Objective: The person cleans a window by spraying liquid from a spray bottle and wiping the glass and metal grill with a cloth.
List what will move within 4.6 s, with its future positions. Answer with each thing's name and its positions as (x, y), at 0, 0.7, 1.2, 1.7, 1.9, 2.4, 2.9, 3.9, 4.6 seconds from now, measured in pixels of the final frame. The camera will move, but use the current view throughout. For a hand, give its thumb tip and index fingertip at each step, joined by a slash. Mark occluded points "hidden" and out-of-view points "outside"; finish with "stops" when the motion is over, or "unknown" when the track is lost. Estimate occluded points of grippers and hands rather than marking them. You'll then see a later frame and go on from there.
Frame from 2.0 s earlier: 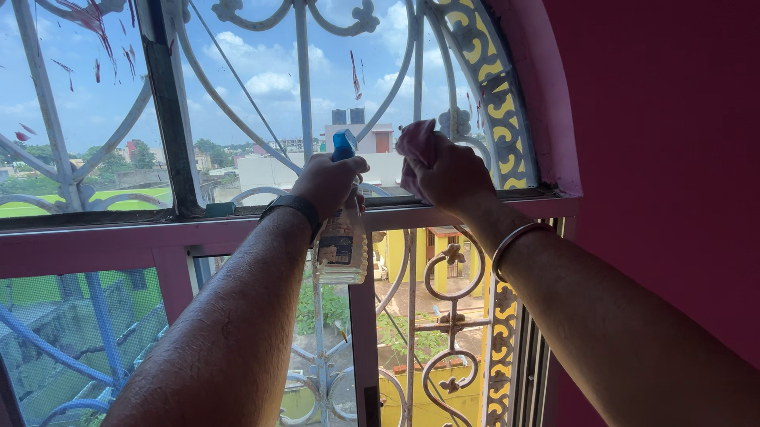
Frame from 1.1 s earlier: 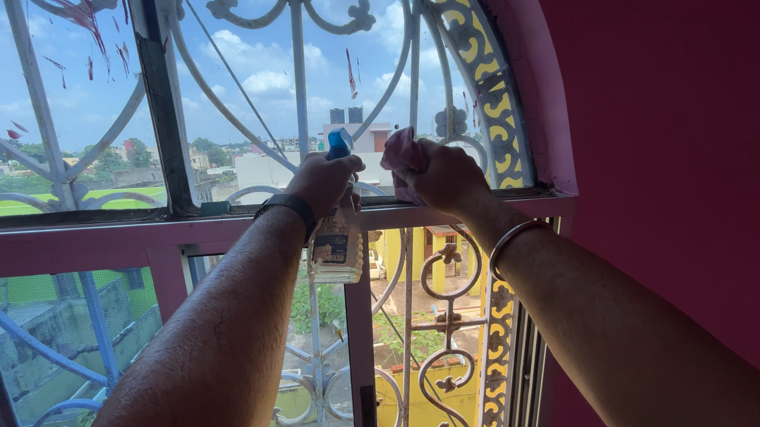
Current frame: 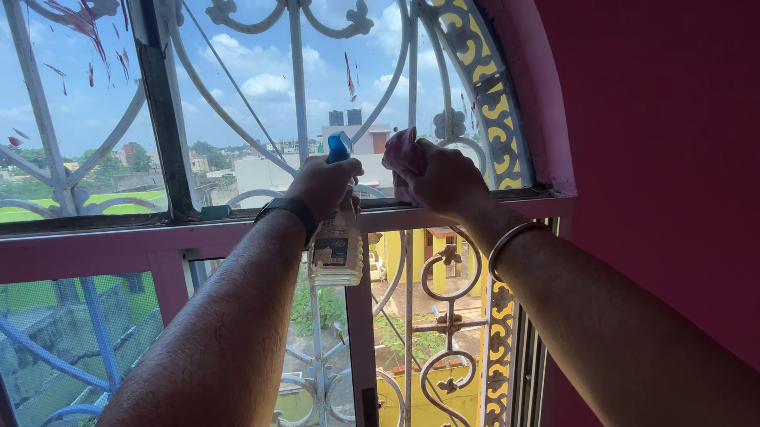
pink cloth: (403, 159) (402, 159) (403, 157) (412, 153) (404, 157) (402, 159) (421, 150) (405, 159) (404, 156)
right hand: (395, 169)/(409, 157) (399, 169)/(409, 152) (396, 167)/(411, 155) (402, 162)/(419, 153) (400, 163)/(415, 150) (396, 170)/(410, 157) (409, 156)/(425, 148) (405, 171)/(416, 157) (406, 167)/(420, 150)

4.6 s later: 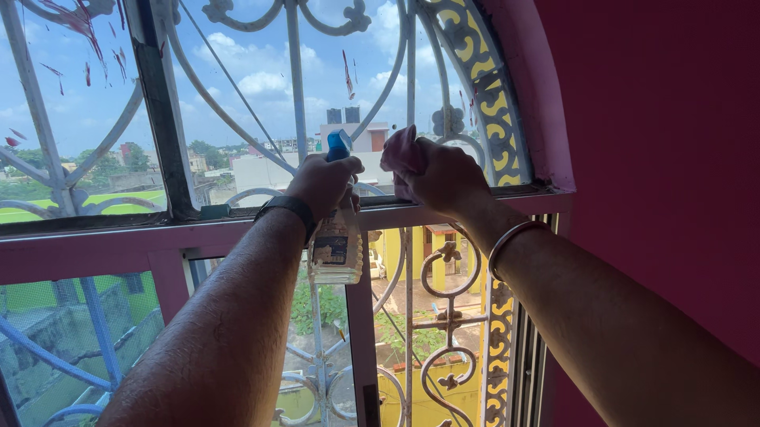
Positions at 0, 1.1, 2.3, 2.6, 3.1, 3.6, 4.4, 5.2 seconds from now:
pink cloth: (401, 155) (401, 153) (407, 153) (404, 151) (418, 146) (418, 146) (423, 142) (429, 141)
right hand: (403, 166)/(417, 149) (397, 162)/(414, 148) (399, 163)/(417, 152) (401, 163)/(420, 148) (406, 157)/(427, 147) (406, 152)/(427, 138) (413, 150)/(434, 134) (416, 148)/(436, 135)

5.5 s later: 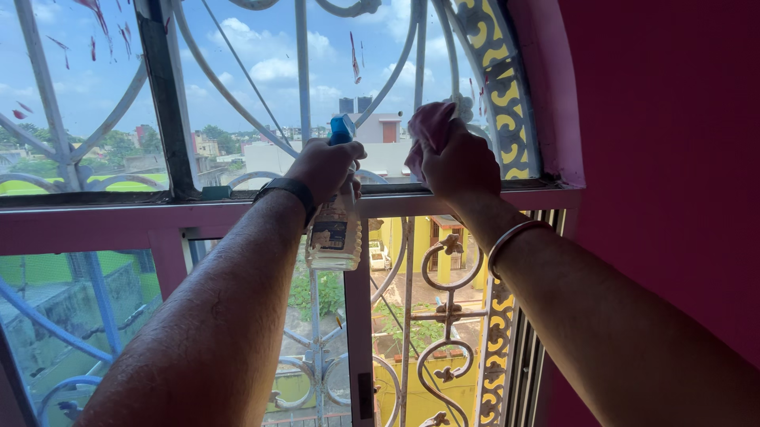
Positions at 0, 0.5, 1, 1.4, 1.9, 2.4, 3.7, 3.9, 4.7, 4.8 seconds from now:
pink cloth: (429, 133) (423, 131) (437, 126) (423, 132) (406, 141) (398, 147) (403, 146) (403, 148) (439, 124) (433, 125)
right hand: (416, 143)/(435, 133) (414, 142)/(435, 127) (425, 128)/(447, 121) (411, 142)/(430, 121) (399, 158)/(405, 144) (392, 178)/(401, 153) (399, 170)/(407, 148) (399, 177)/(407, 155) (430, 136)/(452, 117) (427, 139)/(450, 119)

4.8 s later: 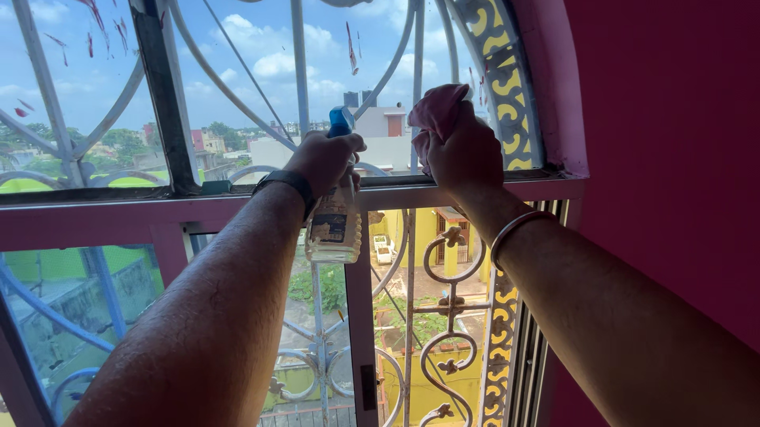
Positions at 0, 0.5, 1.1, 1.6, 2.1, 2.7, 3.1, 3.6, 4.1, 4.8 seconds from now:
pink cloth: (436, 116) (414, 129) stops
right hand: (430, 131)/(453, 110) (411, 153)/(424, 130) (408, 158)/(419, 131) (406, 159)/(425, 130) (407, 157)/(425, 127) (410, 153)/(430, 129) (405, 164)/(421, 141) (407, 154)/(424, 133) stops

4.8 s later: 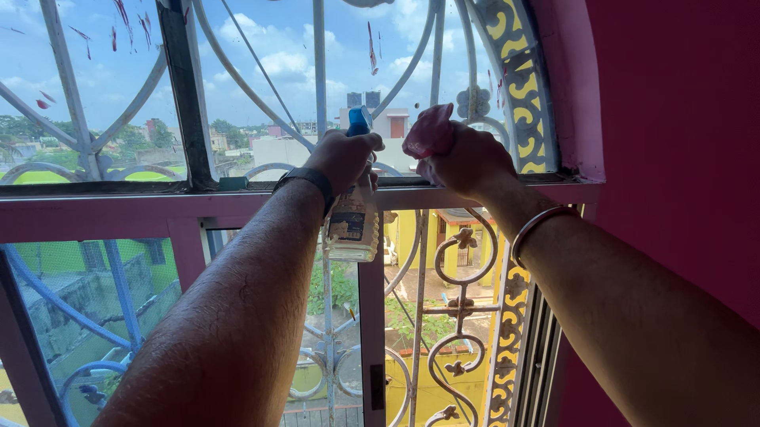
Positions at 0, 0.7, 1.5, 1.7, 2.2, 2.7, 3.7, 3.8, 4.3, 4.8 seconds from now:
right hand: (421, 164)/(438, 140) (430, 150)/(445, 130) (421, 165)/(440, 139) (426, 155)/(444, 132) (422, 163)/(437, 138) (427, 154)/(436, 135) (420, 165)/(435, 140) (421, 160)/(437, 138) (432, 151)/(447, 133) (419, 162)/(437, 136)

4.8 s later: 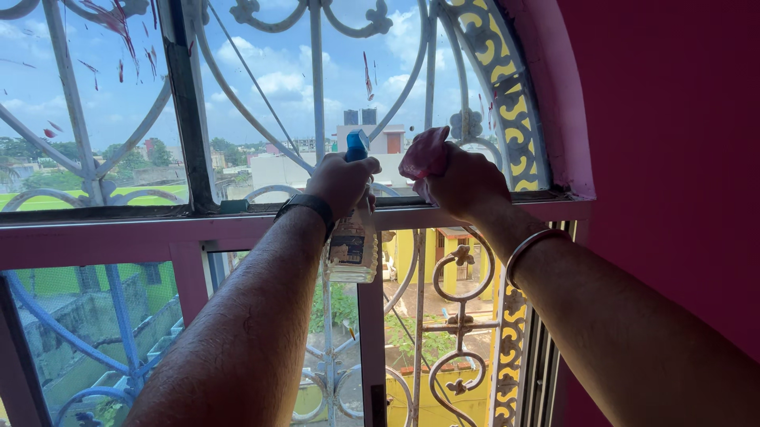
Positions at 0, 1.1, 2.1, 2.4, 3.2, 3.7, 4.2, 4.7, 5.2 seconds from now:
clear spray bottle with blue nozzle: (354, 219) (350, 220) (345, 221) (339, 219) stops
left hand: (374, 163)/(374, 177) (374, 165)/(372, 179) (374, 174)/(372, 183) (378, 176)/(375, 187) (364, 171)/(365, 180) stops

